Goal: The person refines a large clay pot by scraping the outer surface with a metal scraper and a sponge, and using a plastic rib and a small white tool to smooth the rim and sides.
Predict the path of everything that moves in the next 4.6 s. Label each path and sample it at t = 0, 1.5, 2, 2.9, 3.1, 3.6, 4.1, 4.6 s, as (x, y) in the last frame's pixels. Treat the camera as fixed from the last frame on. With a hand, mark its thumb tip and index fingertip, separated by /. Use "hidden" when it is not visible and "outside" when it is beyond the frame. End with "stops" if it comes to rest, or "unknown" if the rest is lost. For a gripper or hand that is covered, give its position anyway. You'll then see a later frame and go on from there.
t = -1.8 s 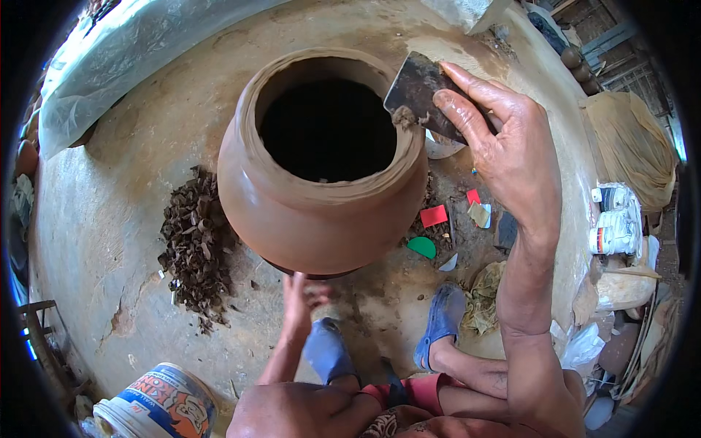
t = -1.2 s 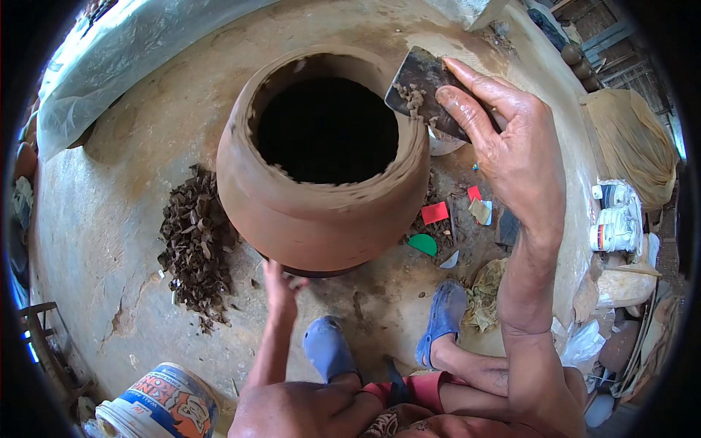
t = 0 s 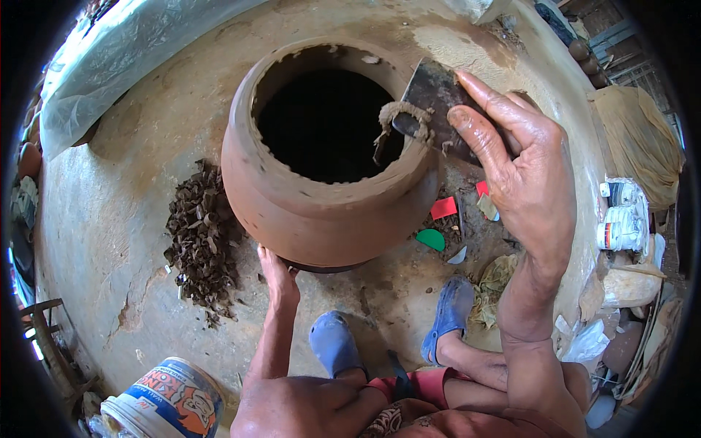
large clay pot: (331, 153) (324, 157) (308, 165) (282, 164) (282, 164) (312, 152) stops
black pottery wheel: (325, 267) (332, 259) (327, 269) (359, 208) (359, 208) (342, 251) (338, 258) (338, 258)
dark metal scraper: (436, 107) (426, 47) (472, 94) (478, 255) (490, 259) (477, 263) stops
left hand: (268, 238)/(270, 236) (266, 241)/(278, 243) (301, 268)/(283, 260) (316, 43)/(316, 37) (317, 31)/(311, 30) (210, 191)/(218, 186) (253, 213)/(250, 205) (253, 239)/(251, 232)
right hand: (464, 117)/(465, 73) (435, 56)/(437, 39) (473, 107)/(476, 94) (473, 265)/(481, 256) (488, 261)/(497, 253) (504, 223)/(520, 205) (510, 219)/(527, 204) (458, 210)/(460, 193)

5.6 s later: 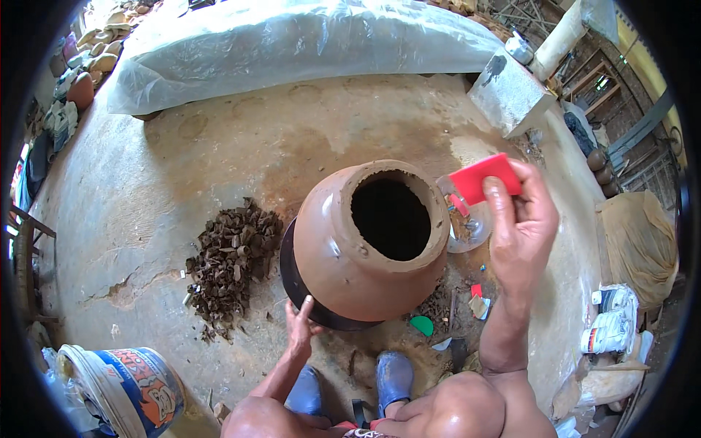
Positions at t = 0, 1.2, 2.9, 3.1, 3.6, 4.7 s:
large clay pot: (372, 241) (358, 243) (357, 243) (357, 244) (353, 243) (352, 244)
black pottery wheel: (307, 293) (309, 286) (300, 305) (297, 308) (294, 300) (288, 293)
red plastic rib: (484, 180) (376, 191) (377, 247) (385, 229) (376, 188) (358, 234)
left hand: (310, 298)/(299, 296) (323, 308)/(304, 301) (297, 224)/(289, 215) (298, 224)/(292, 218) (302, 301)/(279, 289) (296, 294)/(268, 278)
right hand: (493, 179)/(496, 163) (376, 190)/(371, 179) (394, 239)/(380, 235) (399, 233)/(389, 230) (375, 193)/(372, 180) (382, 233)/(363, 225)

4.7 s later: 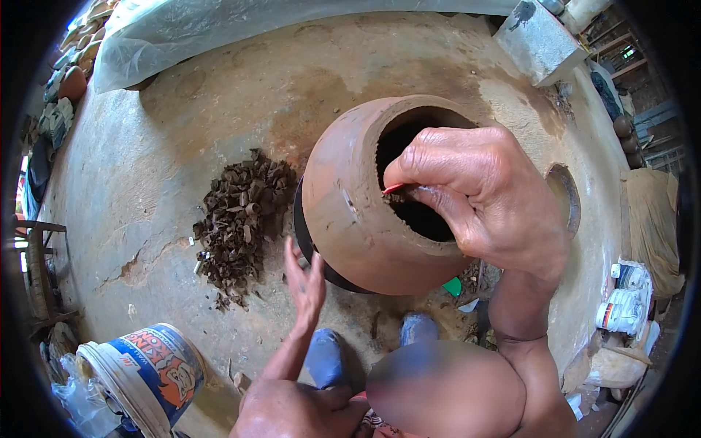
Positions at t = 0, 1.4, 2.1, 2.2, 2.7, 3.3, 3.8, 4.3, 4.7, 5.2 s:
large clay pot: (383, 199) (379, 195) (379, 194) (386, 194) (376, 197) (385, 191) (395, 190) (349, 184) (349, 184) (375, 185)
black pottery wheel: (310, 250) (322, 271) (322, 271) (334, 272) (321, 270) (348, 281) (366, 288) (427, 244) (427, 244) (386, 280)
red plastic rib: (393, 189) (437, 220) (451, 232) (454, 227) (440, 215) (549, 214) (498, 236) (482, 290) stops
dark grey sponge: hidden hidden hidden hidden hidden hidden (542, 292) (545, 280) (569, 256) (607, 192)
left hand: (319, 252)/(287, 235) (300, 213)/(277, 192) (327, 264)/(301, 245) (320, 242)/(298, 219) (293, 204)/(272, 181) (312, 235)/(295, 212) (311, 227)/(307, 213) (285, 253)/(278, 235) (294, 253)/(292, 243) (316, 253)/(329, 256)
right hand: (427, 190)/(402, 180) (462, 199)/(424, 198) (461, 207)/(433, 211) (467, 207)/(439, 211) (448, 204)/(419, 204) (517, 203)/(497, 204) (497, 238)/(499, 232) (528, 275)/(543, 270) (551, 260)/(566, 244) (532, 160)/(518, 97)

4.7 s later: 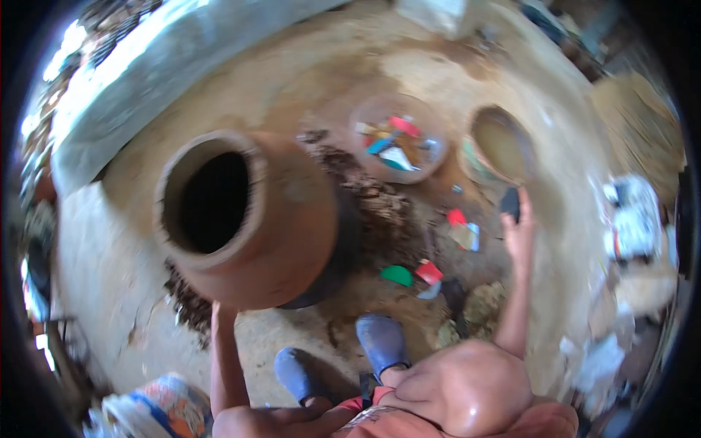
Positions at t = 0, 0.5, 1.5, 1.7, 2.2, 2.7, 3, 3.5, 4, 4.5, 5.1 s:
large clay pot: (245, 219) (267, 211) (280, 207) (261, 210) (246, 217) (238, 220) (230, 223) (245, 218) (217, 234) (226, 228) (239, 223)
black pottery wheel: (341, 243) (310, 293) (315, 293) (306, 297) (316, 292) (316, 293) (308, 299) (339, 254) (307, 292) (310, 279) (317, 225)
dark grey sponge: (510, 205) (194, 163) (210, 207) (210, 206) (255, 225) (314, 223) (327, 222) (368, 152) (347, 186) (353, 194) (357, 222)
left hand: (241, 289)/(240, 280) (256, 284)/(272, 282) (283, 285)/(290, 285) (264, 291)/(266, 292) (257, 291)/(270, 290) (249, 285)/(256, 276) (300, 312)/(313, 313) (227, 318)/(228, 323) (239, 305)/(245, 299) (239, 291)/(246, 284) (258, 292)/(267, 284)
right hand: (505, 213)/(518, 189) (312, 134)/(246, 91) (330, 160)/(276, 105) (321, 175)/(301, 110) (326, 209)/(309, 147) (336, 237)/(315, 172) (332, 252)/(315, 194) (341, 157)/(366, 119) (318, 218)/(346, 163) (333, 218)/(354, 179) (341, 237)/(354, 209)

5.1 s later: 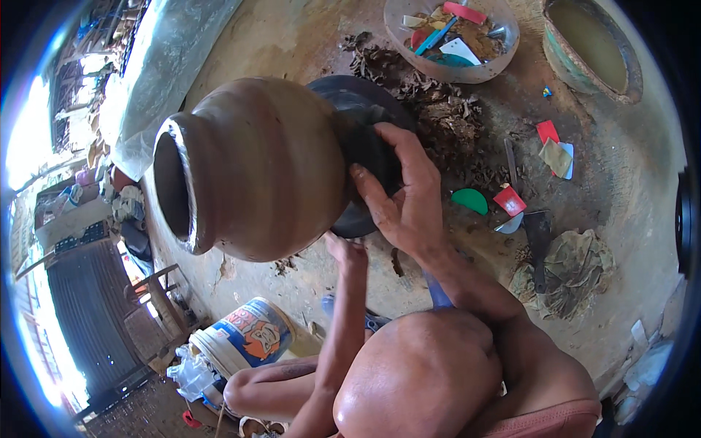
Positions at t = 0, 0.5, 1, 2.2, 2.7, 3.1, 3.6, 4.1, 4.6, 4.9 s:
black pottery wheel: (350, 148) (347, 147) (360, 153) (366, 164) stops
red plastic rib: (547, 132) (547, 132) (547, 132) (547, 132) (547, 132) (547, 132) (570, 135) (618, 150) (620, 109) (458, 8)
dark grey sponge: (368, 153) (359, 171) (368, 181) (359, 214) (597, 190) (596, 210) stops
small white plastic card: (567, 160) (567, 160) (567, 160) (567, 160) (567, 160) (567, 160) (572, 162) (596, 147) (588, 150) (588, 150)
left hand: (317, 218)/(330, 206) (305, 225)/(313, 215) (308, 224)/(325, 211) (285, 206)/(295, 197) (274, 206)/(281, 189) (302, 214)/(295, 198) (312, 219)/(302, 205) stops
right hand: (364, 168)/(376, 130) (364, 195)/(362, 153) (370, 201)/(361, 168) (359, 228)/(356, 199) (578, 192)/(596, 168) (557, 147)/(568, 138) (572, 137)/(578, 136) (620, 157)/(629, 164) (625, 118)/(632, 117) (468, 5)/outside

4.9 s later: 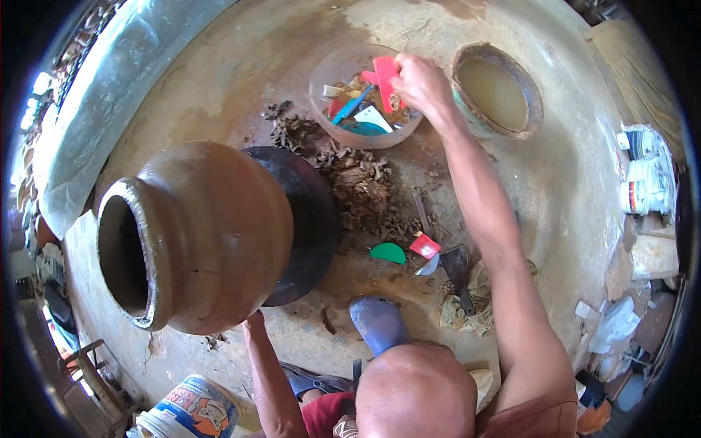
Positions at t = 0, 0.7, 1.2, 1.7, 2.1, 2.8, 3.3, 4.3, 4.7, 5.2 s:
large clay pot: (197, 238) (197, 238) (192, 239) (203, 237) (204, 233) (249, 244) (231, 246) (230, 244) (231, 242) (251, 243)
black pottery wheel: (298, 224) (298, 224) (301, 239) (310, 239) (309, 239) (330, 248) (332, 249) (323, 245) (328, 244) (328, 242)
red plastic rib: (387, 82) (390, 104) (286, 170) (287, 191) (307, 183) (287, 201) (290, 210) (289, 214) (297, 214) (290, 210)
left hand: (246, 287)/(235, 273) (247, 289)/(235, 277) (211, 278)/(208, 264) (227, 284)/(232, 275) (219, 275)/(230, 263) (278, 290)/(296, 285) (256, 291)/(267, 278) (266, 290)/(279, 284) (260, 292)/(268, 282) (284, 293)/(298, 287)
right hand: (394, 78)/(397, 69) (385, 92)/(390, 86) (296, 177)/(296, 172) (302, 205)/(292, 191) (309, 202)/(305, 193) (300, 222)/(293, 207) (305, 233)/(294, 214) (306, 236)/(294, 218) (306, 237)/(297, 213) (302, 235)/(289, 215)

